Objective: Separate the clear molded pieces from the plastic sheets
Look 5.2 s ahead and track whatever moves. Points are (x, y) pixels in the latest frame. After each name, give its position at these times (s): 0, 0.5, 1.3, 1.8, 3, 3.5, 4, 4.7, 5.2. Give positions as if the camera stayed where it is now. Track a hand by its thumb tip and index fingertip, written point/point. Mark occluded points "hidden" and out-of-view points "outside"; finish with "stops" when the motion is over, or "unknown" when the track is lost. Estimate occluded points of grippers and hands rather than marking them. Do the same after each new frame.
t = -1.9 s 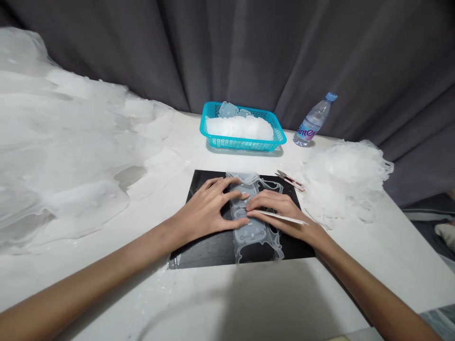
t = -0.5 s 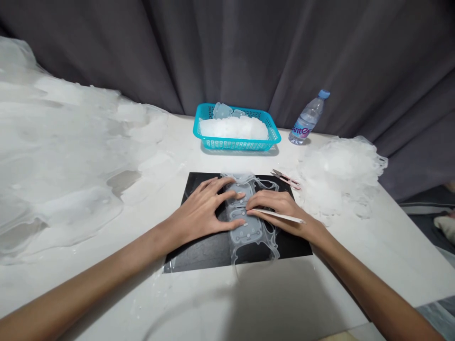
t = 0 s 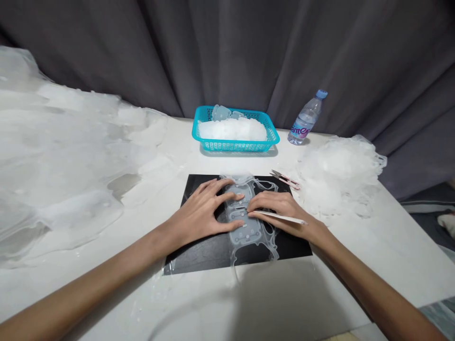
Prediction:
flat white cutting tool: (280, 217) (270, 221) (281, 208) (289, 211) (249, 231) (279, 224) (262, 204) (286, 235) (282, 244)
clear molded plastic piece: hidden hidden hidden hidden (233, 200) (236, 200) (242, 186) (242, 194) (242, 194)
left hand: (243, 224)/(242, 197) (242, 222)/(241, 192) (243, 215)/(233, 224) (236, 196)/(232, 214) (244, 208)/(246, 209) (242, 206)/(244, 205) (240, 210)/(234, 192) (233, 242)/(245, 227) (237, 243)/(242, 235)
right hand: (253, 216)/(248, 216) (243, 213)/(236, 204) (253, 194)/(250, 198) (250, 204)/(246, 206) (250, 207)/(251, 211) (254, 210)/(255, 211) (259, 185)/(259, 189) (254, 229)/(251, 228) (250, 231)/(244, 232)

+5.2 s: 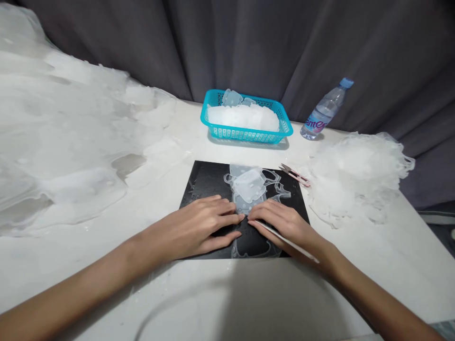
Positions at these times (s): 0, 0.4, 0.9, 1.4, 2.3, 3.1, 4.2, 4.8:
flat white cutting tool: (287, 241) (297, 234) (292, 238) (294, 242) (278, 240) (298, 213) (290, 228) (293, 225)
clear plastic sheet with cutouts: (255, 212) (255, 212) (254, 211) (256, 211) (252, 210) (249, 193) (258, 187) (259, 189)
clear molded plastic piece: (249, 185) (249, 185) (249, 185) (249, 185) (249, 185) (249, 185) (244, 189) (240, 193)
left hand: (239, 235)/(244, 227) (237, 234)/(249, 222) (239, 235)/(247, 230) (237, 234)/(248, 225) (236, 211)/(225, 218) (230, 193)/(219, 192) (251, 202)/(250, 193) (246, 205)/(246, 202)
right hand: (254, 224)/(248, 225) (268, 223)/(259, 224) (257, 224)/(249, 226) (262, 220)/(257, 224) (248, 214)/(243, 204) (265, 197)/(253, 190) (259, 202)/(258, 202) (264, 203)/(262, 204)

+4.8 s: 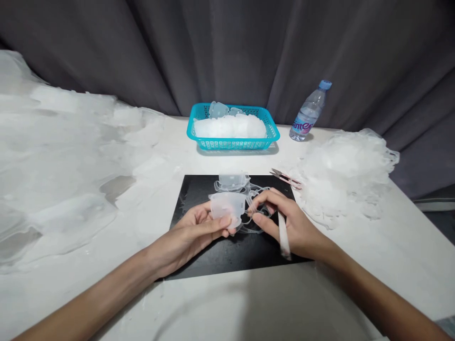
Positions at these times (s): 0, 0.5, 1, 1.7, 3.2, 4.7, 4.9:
flat white cutting tool: (284, 234) (290, 249) (289, 253) (271, 244) (280, 213) (268, 231) (270, 237)
clear molded plastic piece: (227, 207) (229, 212) (228, 215) (227, 211) (230, 224) (228, 225) (231, 230)
left hand: (234, 219)/(236, 216) (236, 224)/(239, 222) (235, 228)/(243, 223) (233, 216)/(237, 217) (232, 226)/(229, 229) (228, 220)/(221, 224) (236, 233)/(224, 223)
right hand: (254, 214)/(252, 215) (249, 225)/(248, 219) (246, 232)/(247, 223) (249, 231)/(259, 230) (260, 192)/(261, 190) (248, 220)/(244, 208) (250, 220)/(245, 218)

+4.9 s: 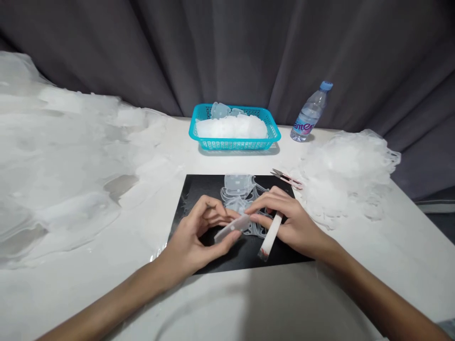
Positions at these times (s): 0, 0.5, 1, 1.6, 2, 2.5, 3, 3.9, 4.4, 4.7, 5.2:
flat white cutting tool: (271, 236) (264, 253) (262, 229) (258, 226) (287, 198) (392, 129) (407, 121) (369, 161) (286, 190) (275, 194) (272, 195)
pink thread snips: (287, 179) (287, 179) (287, 179) (287, 179) (287, 179) (287, 179) (287, 179) (287, 179) (281, 175) (274, 176) (251, 203)
clear plastic sheet with cutouts: (243, 199) (241, 200) (242, 201) (245, 197) (267, 186) (366, 134) (353, 149) hidden hidden hidden hidden
clear molded plastic piece: (232, 228) (223, 236) (226, 248) (217, 238) (214, 236) (212, 221) (212, 219) (213, 221) (213, 221) (212, 221) (224, 222)
left hand: (237, 231)/(225, 221) (232, 238)/(229, 225) (239, 245)/(236, 231) (234, 222)/(224, 206) (231, 219)/(221, 208) (220, 201)/(213, 198) (220, 204)/(218, 202) (222, 204)/(219, 204) (222, 205)/(220, 204) (223, 204)/(220, 204) (228, 208)/(230, 199)
right hand: (251, 219)/(246, 217) (250, 230)/(245, 230) (260, 207)/(258, 212) (255, 215)/(252, 193) (290, 185)/(279, 176) (376, 130)/(384, 123) (392, 119)/(382, 120) (350, 155)/(345, 141) (280, 178)/(283, 173) (274, 176)/(275, 181) (267, 191)/(268, 186)

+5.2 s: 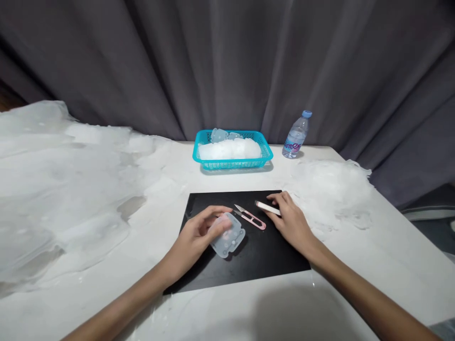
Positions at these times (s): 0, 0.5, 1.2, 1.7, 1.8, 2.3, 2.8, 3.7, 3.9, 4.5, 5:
pink thread snips: (250, 217) (248, 216) (262, 228) (263, 228) (261, 232) (256, 240) (256, 241) (257, 244) (258, 247) (256, 255) (264, 222)
clear molded plastic piece: (227, 235) (233, 242) (228, 242) (221, 249) (219, 252) (221, 248) (226, 249) (226, 268) (224, 263) stops
left hand: (230, 222)/(232, 213) (238, 233)/(239, 229) (241, 237)/(238, 235) (236, 243)/(236, 247) (235, 244)/(236, 249) (235, 249)/(234, 251) (233, 251)/(241, 247) (218, 267)/(243, 258) (225, 272)/(241, 266) (224, 273)/(255, 266) (227, 267)/(245, 268)
right hand: (264, 205)/(266, 200) (251, 223)/(248, 215) (250, 232)/(248, 239) (255, 237)/(245, 227) (256, 240)/(244, 231) (259, 242)/(244, 236) (261, 246)/(246, 232) (263, 250)/(248, 234) (264, 254)/(249, 236) (263, 262)/(245, 240) (266, 229)/(254, 210)

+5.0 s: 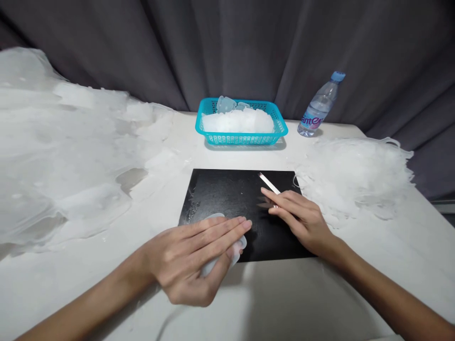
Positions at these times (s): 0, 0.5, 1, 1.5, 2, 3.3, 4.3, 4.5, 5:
flat white cutting tool: (273, 188) (273, 188) (273, 188) (273, 188) (273, 188) (273, 188) (262, 185) (261, 191) (266, 197)
pink thread snips: (274, 205) (285, 186) (282, 186) (281, 185) (285, 187) (280, 184) (264, 160) stops
clear molded plastic piece: (222, 245) (219, 251) (217, 218) (224, 219) (227, 218) (216, 169) hidden hidden hidden
left hand: (229, 248)/(249, 253) (218, 257)/(256, 247) (235, 212)/(242, 210) (205, 182)/(243, 195) (199, 176)/(244, 193) (227, 153)/(225, 151) (149, 171)/(148, 161) (132, 168)/(131, 156) (110, 164)/(95, 146)
right hand: (274, 211)/(262, 190) (278, 188)/(275, 176) (277, 189)/(273, 177) (278, 188)/(274, 178) (279, 186)/(279, 184) (279, 185)/(271, 183) (252, 184)/(252, 177) (255, 193)/(254, 186) (252, 194)/(256, 190)

